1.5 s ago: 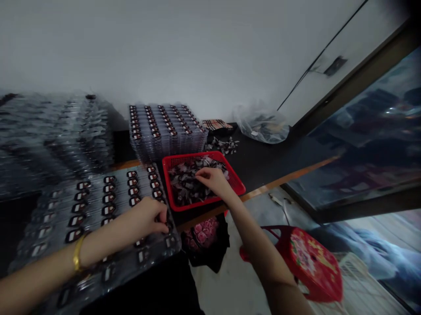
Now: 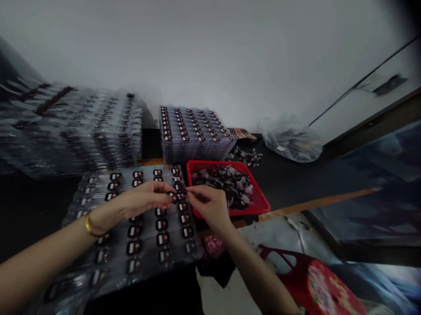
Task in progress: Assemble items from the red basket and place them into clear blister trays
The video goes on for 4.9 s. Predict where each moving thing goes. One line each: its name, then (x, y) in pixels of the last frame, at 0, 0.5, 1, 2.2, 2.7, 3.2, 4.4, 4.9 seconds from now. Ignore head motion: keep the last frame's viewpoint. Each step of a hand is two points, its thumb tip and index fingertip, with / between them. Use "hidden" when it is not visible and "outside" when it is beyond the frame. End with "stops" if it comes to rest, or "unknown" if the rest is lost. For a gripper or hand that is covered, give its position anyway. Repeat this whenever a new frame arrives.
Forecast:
small black part with translucent tab: (180, 190) (176, 196) (172, 201) hidden hidden hidden hidden hidden
left hand: (177, 202)/(176, 194) (173, 202)/(173, 195) (175, 207)/(173, 200) (107, 141)/(112, 135) (37, 108)/(42, 106) (21, 106)/(32, 116) (131, 246)/(133, 247) (129, 242)/(133, 247)
right hand: (190, 193)/(184, 191) (185, 196)/(177, 196) (182, 205)/(172, 202) unknown

